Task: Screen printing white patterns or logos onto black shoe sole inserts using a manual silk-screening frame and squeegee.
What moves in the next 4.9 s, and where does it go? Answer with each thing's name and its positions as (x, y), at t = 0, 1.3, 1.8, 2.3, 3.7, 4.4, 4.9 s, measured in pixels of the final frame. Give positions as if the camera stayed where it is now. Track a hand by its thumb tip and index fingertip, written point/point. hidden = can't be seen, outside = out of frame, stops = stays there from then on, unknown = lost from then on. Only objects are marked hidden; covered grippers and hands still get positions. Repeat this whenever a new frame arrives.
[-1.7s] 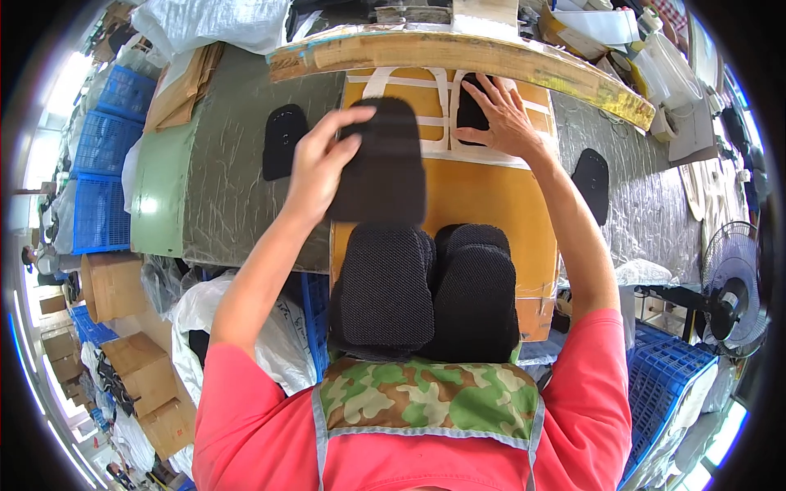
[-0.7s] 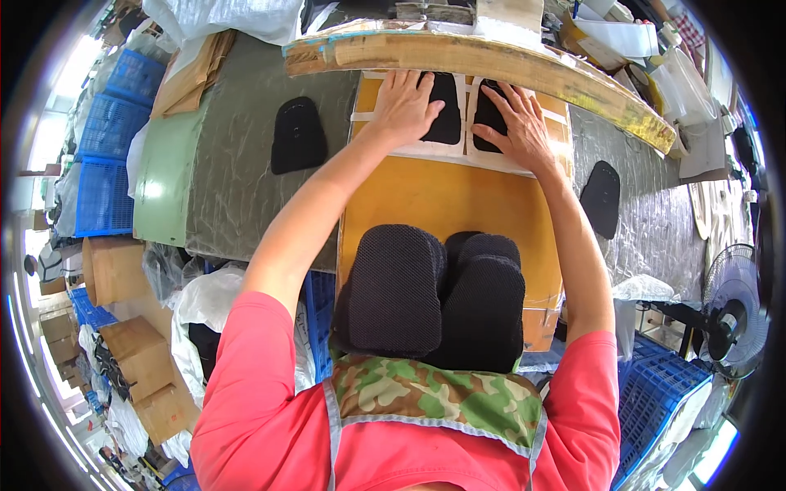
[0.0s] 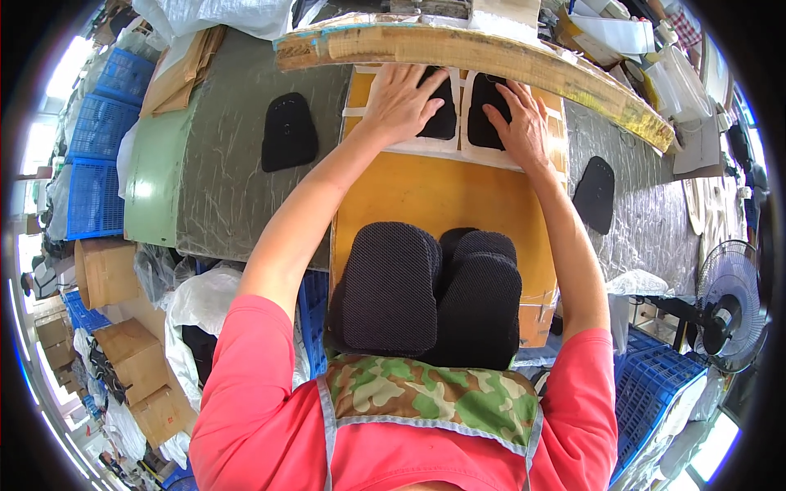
wooden silk-screen frame: (474, 49) (474, 49) (474, 49) (483, 54) (464, 100) (437, 98) (447, 100)
squeegee: (505, 15) (505, 15) (505, 15) (505, 15) (493, 62) (376, 100) (426, 69)
left hand: (434, 99)/(434, 67) (416, 101)/(410, 71) (411, 100)/(408, 73) (256, 72)/(304, 37) (349, 166)/(351, 158) stops
right hand: (480, 106)/(494, 83) (481, 105)/(492, 82) (483, 107)/(493, 84) (615, 103)/(619, 90) (532, 70)/(519, 59) (435, 92)/(419, 85) (479, 70)/(466, 59)

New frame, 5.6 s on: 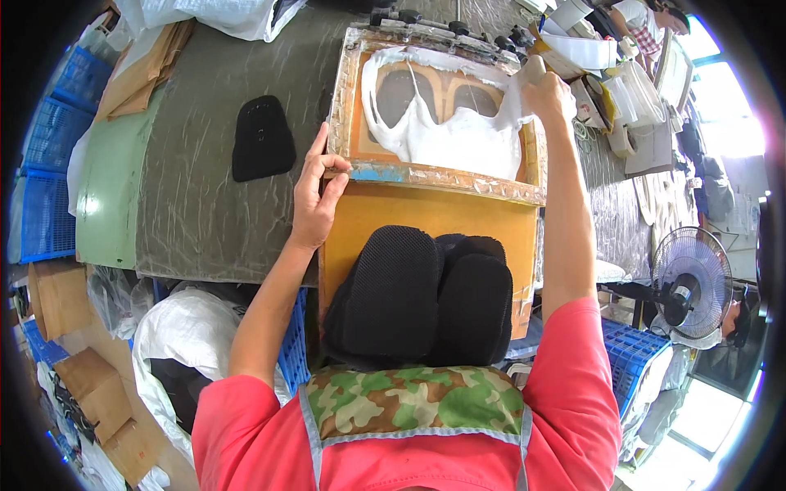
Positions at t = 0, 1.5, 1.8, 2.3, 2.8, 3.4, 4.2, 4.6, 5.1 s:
wooden silk-screen frame: (442, 113) (455, 117) (482, 102) (471, 70) stops
squeegee: (518, 98) (485, 64) (495, 36) stops
black shoe insert: (440, 120) (440, 120) (440, 120) (440, 120) (415, 115) (316, 116) (263, 138) (260, 143) (273, 142)
black shoe insert: (512, 139) (512, 139) (512, 139) (499, 134) (527, 136) (558, 193) (559, 197) stops
black shoe insert: hidden hidden hidden hidden hidden hidden hidden (467, 299) (489, 268)
left hand: (340, 175)/(343, 169) (340, 178)/(343, 166) (324, 123)/(333, 93) (306, 88)/(322, 81) (370, 101)/(371, 87) (262, 118)/(258, 97) (244, 137)/(241, 120) (270, 130)/(277, 123) (319, 177)/(332, 147)
right hand: (527, 87)/(535, 79) (496, 61)/(493, 46) (623, 86)/(626, 77) (489, 124)/(490, 111) (525, 131)/(529, 119) (568, 193)/(576, 182) (557, 210)/(584, 193) (480, 306)/(491, 251) (513, 218)/(510, 204)

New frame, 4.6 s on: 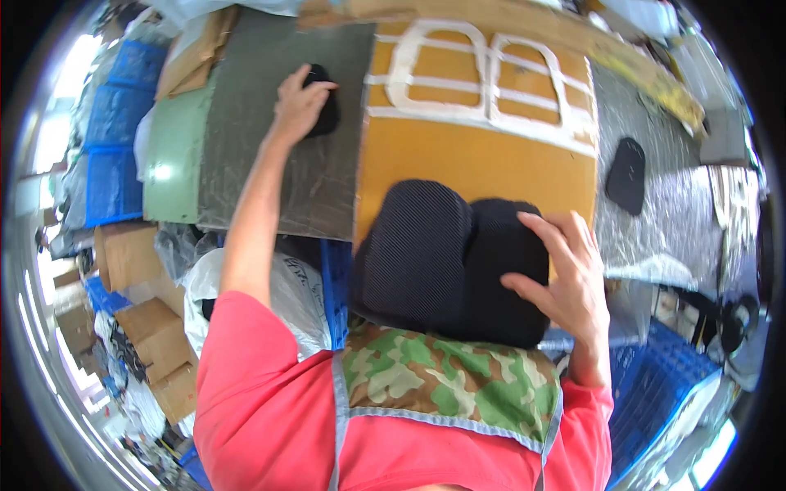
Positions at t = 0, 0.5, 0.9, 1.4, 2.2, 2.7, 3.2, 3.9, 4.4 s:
black shoe insert: (506, 273) (539, 243) (542, 91) (497, 124) (532, 110) (540, 87) stops
black shoe insert: hidden hidden hidden (492, 128) (455, 134) (427, 140) (427, 139) (452, 73) (456, 76)
left hand: (330, 89)/(337, 82) (363, 131)/(376, 101) (424, 265)/(415, 193) (468, 105)/(480, 62) (446, 91)/(455, 91) (412, 118)/(423, 96) (411, 118)/(422, 101) (434, 48)/(439, 30) (483, 75)/(482, 41)
right hand: (521, 284)/(539, 222) (571, 190)/(569, 174) (545, 45)/(550, 36) (507, 79)/(504, 69) (543, 81)/(543, 81) (534, 64)/(546, 45) (506, 86)/(521, 51) (507, 80)/(516, 49) (523, 81)/(524, 53)

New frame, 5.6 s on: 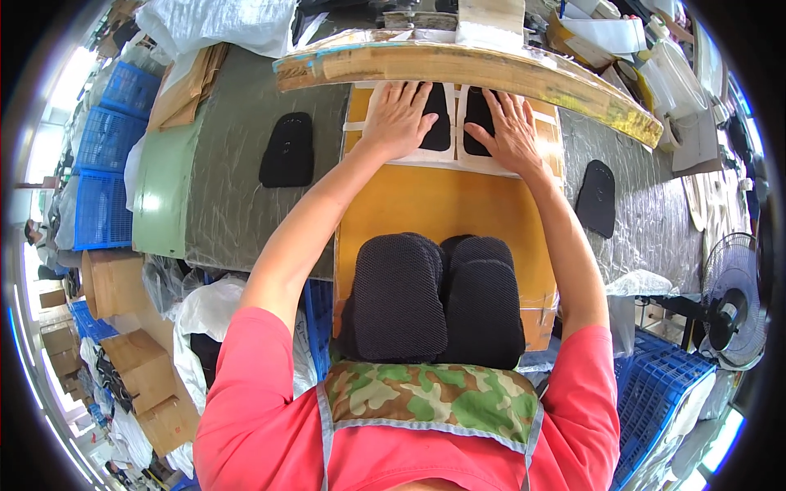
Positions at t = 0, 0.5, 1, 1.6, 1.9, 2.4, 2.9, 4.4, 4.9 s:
wooden silk-screen frame: (469, 64) (469, 64) (469, 64) (469, 64) (469, 64) (466, 73) (455, 115) (442, 109) (446, 111)
squeegee: (490, 21) (490, 21) (490, 21) (490, 21) (490, 21) (490, 21) (482, 59) (422, 58) (465, 54)
left hand: (434, 113)/(426, 80) (444, 107)/(437, 77) (451, 129)/(443, 90) (429, 115)/(425, 85) (417, 111)/(415, 82) (259, 103)/(294, 66) (355, 178)/(358, 169) (363, 174)/(365, 165) (357, 176)/(361, 167)
right hand: (466, 125)/(489, 88) (463, 127)/(487, 87) (460, 137)/(485, 90) (482, 115)/(488, 93) (499, 113)/(495, 98) (619, 92)/(617, 80) (510, 54)/(504, 40) (441, 54)/(438, 48) (488, 50)/(482, 40)

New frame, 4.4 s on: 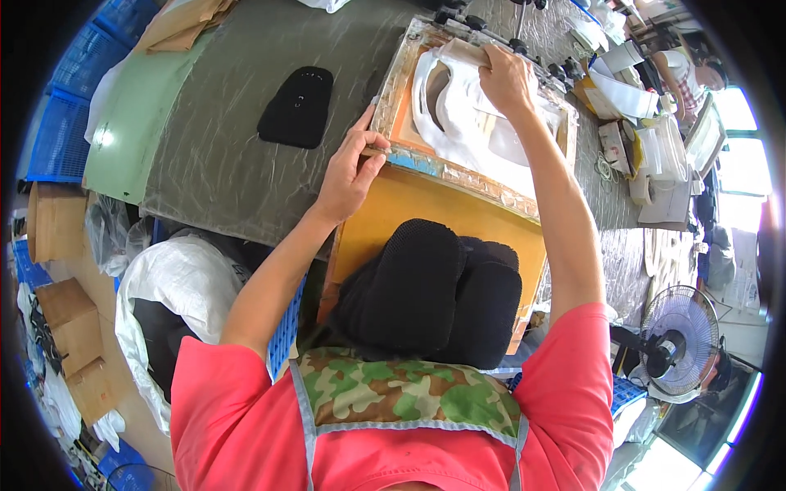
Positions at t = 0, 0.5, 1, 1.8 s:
wooden silk-screen frame: (476, 117) (479, 120) (532, 78) (494, 83)
squeegee: (467, 61) (507, 73) (519, 48) (519, 48)
left hand: (380, 156)/(384, 147) (374, 155)/(380, 147) (396, 24)/(409, 10) (411, 91)/(424, 76)
right hand: (484, 64)/(481, 58) (526, 77)/(523, 65) (655, 155)/(654, 143) (518, 132)/(519, 124)

